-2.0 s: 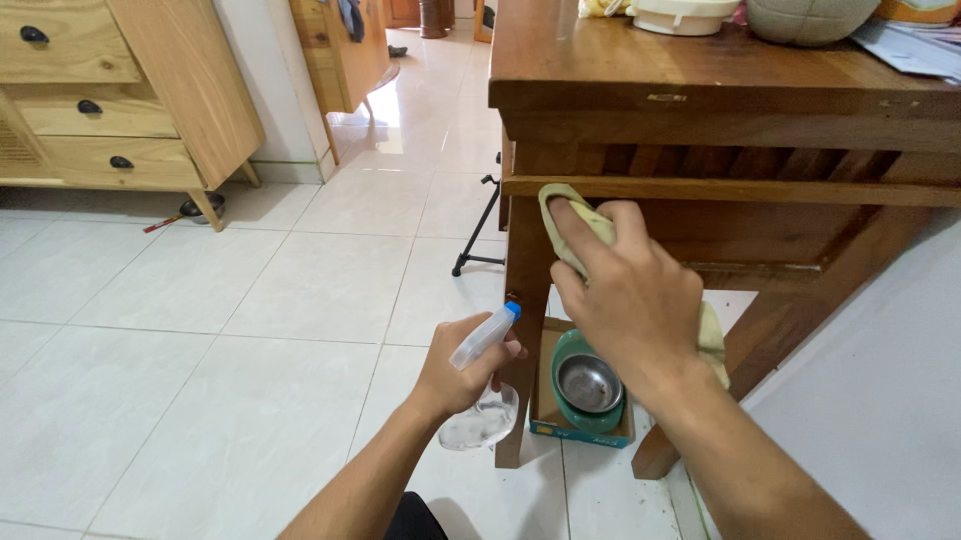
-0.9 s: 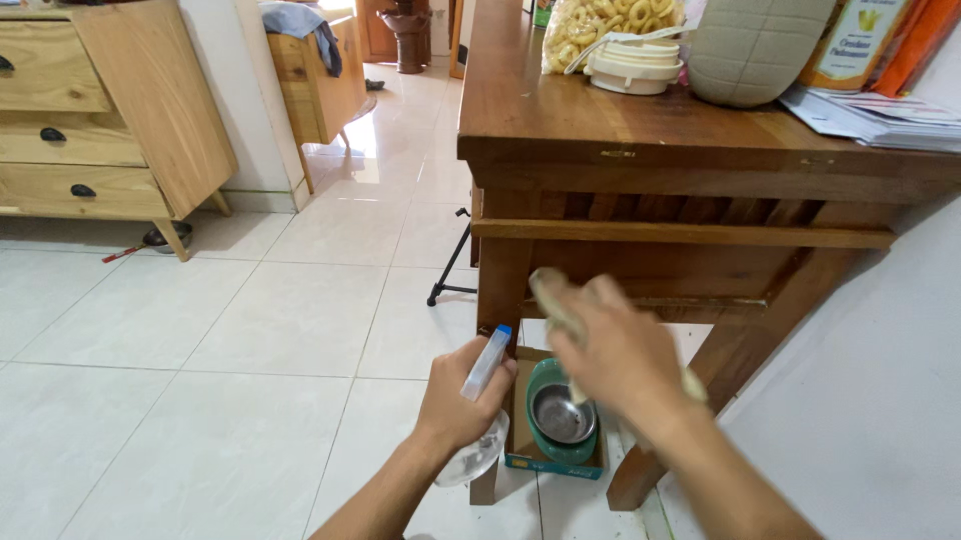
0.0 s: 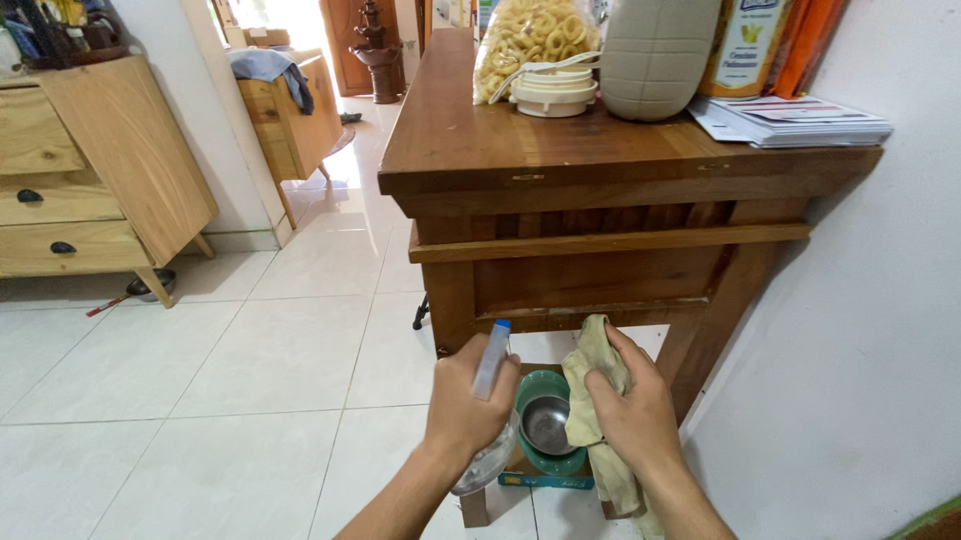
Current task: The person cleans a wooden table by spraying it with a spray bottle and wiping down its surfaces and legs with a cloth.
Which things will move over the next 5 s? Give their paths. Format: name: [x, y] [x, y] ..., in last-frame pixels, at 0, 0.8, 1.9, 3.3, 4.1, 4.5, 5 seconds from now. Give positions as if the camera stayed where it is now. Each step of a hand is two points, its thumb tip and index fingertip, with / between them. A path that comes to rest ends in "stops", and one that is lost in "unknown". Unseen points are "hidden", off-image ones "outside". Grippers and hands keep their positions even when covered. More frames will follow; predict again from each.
clear spray bottle with blue nozzle: [486, 408] [620, 407] [649, 409] [569, 409] [464, 420] [441, 422] [437, 422]
pale yellow-green cloth: [601, 405] [683, 433] [732, 382] [628, 363] [529, 384] [499, 390] [535, 402]
left hand: [511, 357]/[505, 371] [666, 360]/[650, 358] [695, 370]/[678, 370] [601, 372]/[593, 372] [494, 381]/[488, 384] [467, 383]/[464, 384] [462, 382]/[462, 388]
right hand: [595, 377]/[607, 329] [688, 387]/[702, 345] [712, 348]/[722, 297] [610, 352]/[624, 310] [511, 361]/[531, 320] [481, 368]/[499, 327] [531, 357]/[555, 323]

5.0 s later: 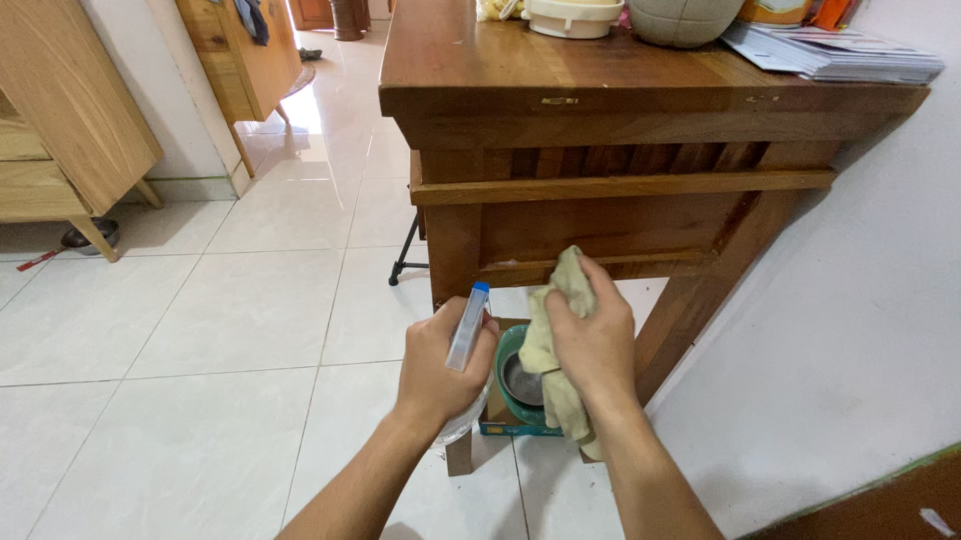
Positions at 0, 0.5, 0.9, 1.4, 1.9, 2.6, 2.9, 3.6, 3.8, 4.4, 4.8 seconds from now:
clear spray bottle with blue nozzle: [461, 368] [443, 373] [441, 369] [441, 374] [474, 385] [485, 382] [507, 352] [517, 330] [518, 330] [483, 364] [453, 370]
pale yellow-green cloth: [559, 345] [509, 361] [553, 363] [562, 379] [566, 375] [561, 400] [567, 397] [570, 349] [563, 368] [566, 352] [526, 342]
left hand: [488, 324]/[486, 331] [468, 326]/[464, 334] [469, 319]/[468, 322] [486, 319]/[477, 325] [524, 337]/[511, 335] [525, 335]/[526, 328] [547, 326]/[552, 305] [553, 299]/[556, 260] [561, 293]/[567, 259] [515, 314]/[517, 302] [475, 319]/[478, 310]
right hand: [557, 298]/[579, 263] [486, 303]/[493, 264] [553, 295]/[529, 305] [571, 318]/[530, 321] [604, 313]/[568, 303] [620, 333]/[602, 369] [567, 339]/[550, 348] [584, 331]/[602, 277] [577, 322]/[573, 298] [572, 287]/[581, 273] [494, 282]/[490, 258]

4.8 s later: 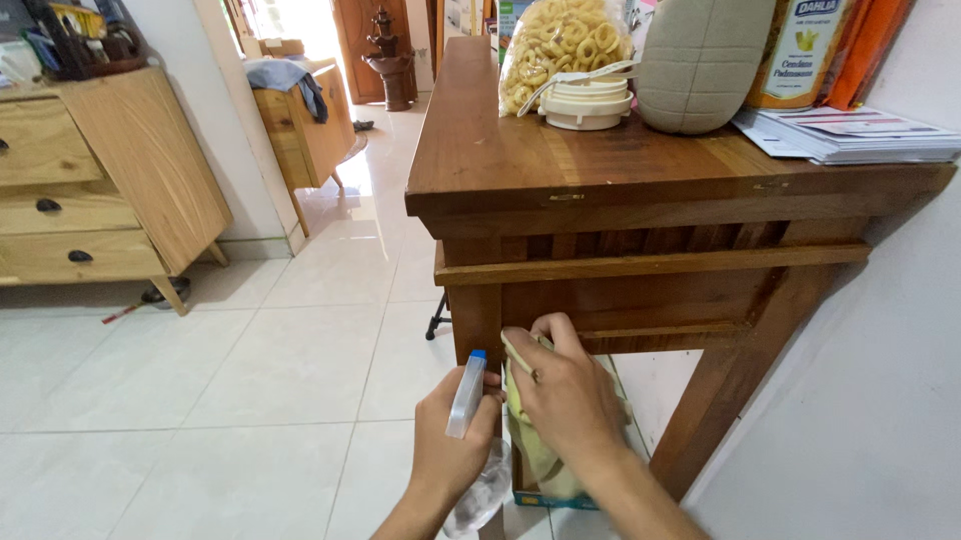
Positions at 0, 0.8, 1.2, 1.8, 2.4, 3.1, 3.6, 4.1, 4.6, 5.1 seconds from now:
clear spray bottle with blue nozzle: [470, 447] [466, 415] [456, 425] [451, 437] [434, 451] [447, 437] [473, 441] [480, 435] [484, 440] [457, 446]
pale yellow-green cloth: [541, 420] [559, 432] [504, 389] [500, 411] [481, 393] [558, 400] [563, 398] [619, 413] [615, 420] [522, 427]
left hand: [491, 395]/[495, 385] [483, 373]/[478, 379] [474, 384]/[471, 380] [470, 394]/[465, 386] [453, 405]/[451, 402] [464, 392]/[462, 388] [489, 395]/[489, 388] [503, 391]/[500, 384] [505, 393]/[503, 389] [475, 397]/[474, 390]
right hand: [508, 360]/[504, 335] [550, 359]/[554, 338] [489, 338]/[488, 314] [483, 351]/[484, 327] [480, 376]/[489, 358] [548, 344]/[556, 318] [508, 377]/[511, 342] [593, 347]/[597, 324] [585, 356]/[589, 326] [489, 363]/[485, 339]

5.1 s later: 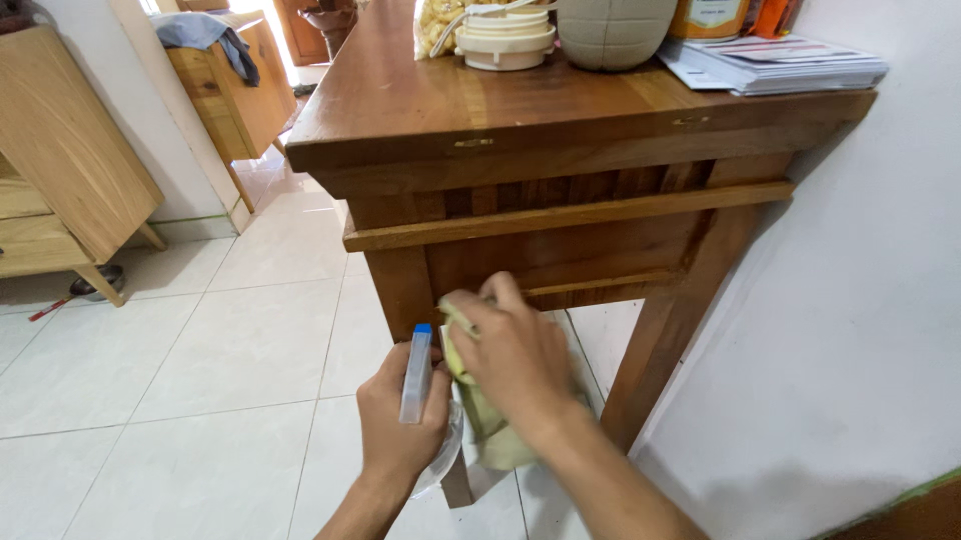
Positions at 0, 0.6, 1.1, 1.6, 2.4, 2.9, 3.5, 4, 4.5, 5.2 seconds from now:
clear spray bottle with blue nozzle: [422, 414] [432, 403] [491, 395] [575, 383] [650, 373] [635, 375] [609, 375] [593, 378] [591, 383] [586, 383]
pale yellow-green cloth: [488, 393] [497, 381] [607, 365] [689, 352] [723, 386] [719, 358] [702, 375] [722, 344] [718, 384] [705, 363]
left hand: [440, 364]/[440, 356] [450, 354]/[449, 345] [518, 345]/[515, 342] [611, 335]/[604, 338] [695, 323]/[681, 329] [680, 326]/[667, 329] [642, 330]/[641, 333] [626, 336]/[623, 334] [626, 341]/[623, 344] [619, 337]/[618, 341]
right hand: [452, 329]/[449, 304] [466, 323]/[466, 297] [583, 297]/[590, 270] [699, 286]/[703, 266] [744, 323]/[747, 307] [723, 309]/[732, 283] [741, 306]/[738, 301] [716, 309]/[726, 285] [713, 313]/[726, 301] [702, 298]/[704, 277]

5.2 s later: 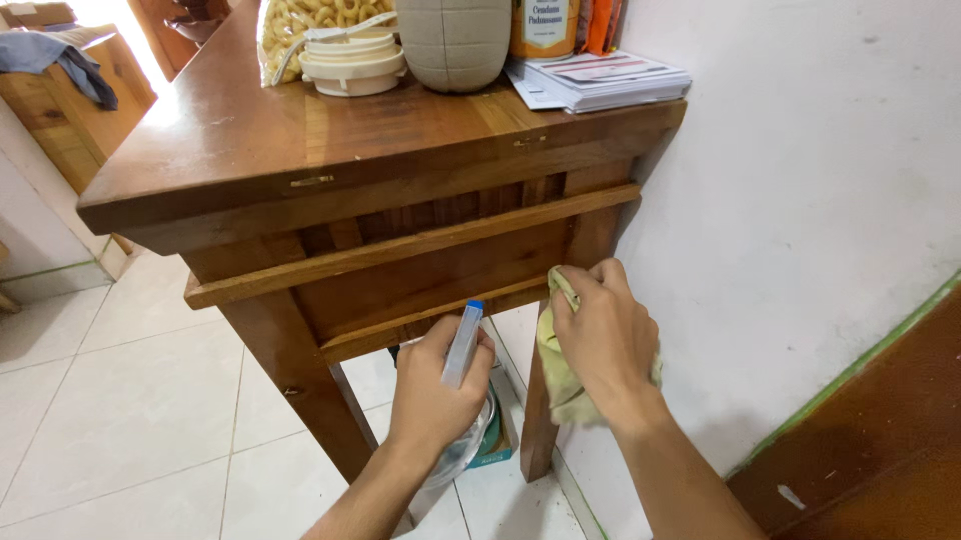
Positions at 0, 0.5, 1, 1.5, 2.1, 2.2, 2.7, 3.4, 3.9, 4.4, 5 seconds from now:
clear spray bottle with blue nozzle: [455, 393] [479, 393] [499, 396] [517, 397] [514, 398] [512, 398] [538, 423] [514, 415] [505, 407] [481, 417] [402, 425]
pale yellow-green cloth: [568, 353] [616, 373] [574, 338] [582, 353] [576, 390] [579, 390] [614, 422] [565, 360] [557, 330] [549, 386] [466, 387]
left hand: [480, 343]/[484, 345] [507, 341]/[506, 340] [528, 349]/[528, 349] [560, 348]/[539, 343] [537, 342]/[529, 331] [531, 338]/[523, 332] [564, 358]/[566, 348] [526, 347]/[527, 344] [519, 336]/[519, 338] [495, 352]/[500, 349] [427, 364]/[425, 367]
right hand: [558, 291]/[560, 270] [606, 292]/[610, 274] [581, 304]/[587, 288] [586, 298]/[582, 286] [601, 364]/[625, 329] [601, 375]/[602, 373] [637, 340]/[619, 322] [553, 316]/[558, 282] [552, 296]/[561, 243] [544, 325]/[534, 281] [456, 340]/[462, 292]

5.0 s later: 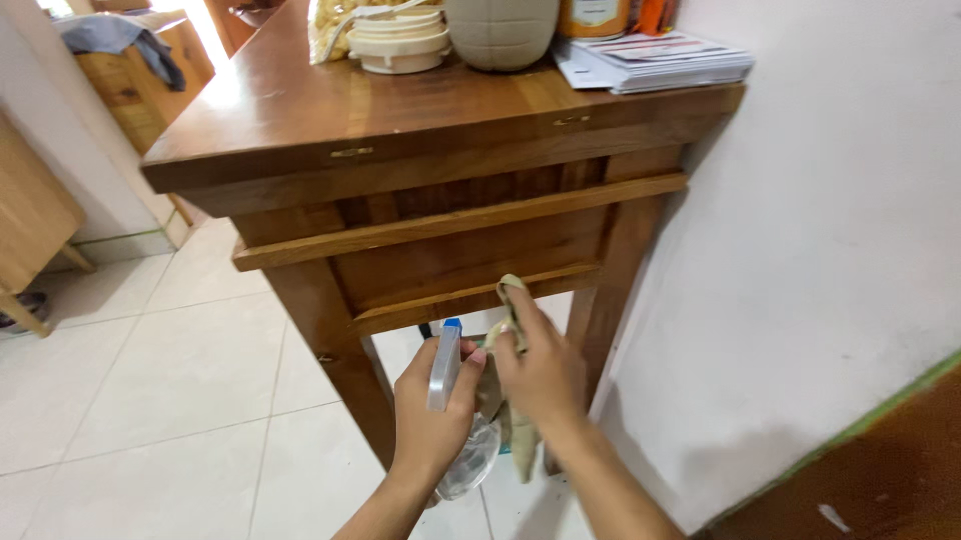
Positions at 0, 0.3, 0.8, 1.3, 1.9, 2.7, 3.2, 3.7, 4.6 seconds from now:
clear spray bottle with blue nozzle: [453, 411] [418, 419] [415, 419] [421, 418] [426, 386] [475, 365] [436, 376] [359, 406] [294, 423]
pale yellow-green cloth: [515, 378] [488, 354] [522, 288] [509, 287] [500, 288] [559, 267] [532, 269] [444, 300] [362, 343]
left hand: [479, 352]/[476, 356] [445, 358]/[442, 358] [441, 358]/[441, 363] [447, 357]/[449, 361] [453, 327]/[454, 331] [510, 313]/[507, 311] [465, 322]/[464, 325] [389, 349]/[390, 342] [313, 363]/[324, 363]
right hand: [507, 332]/[514, 284] [498, 340]/[492, 293] [556, 248]/[565, 221] [555, 251]/[561, 234] [528, 260]/[523, 241] [603, 228]/[614, 209] [569, 242]/[581, 218] [450, 264]/[455, 247] [370, 330]/[355, 304]

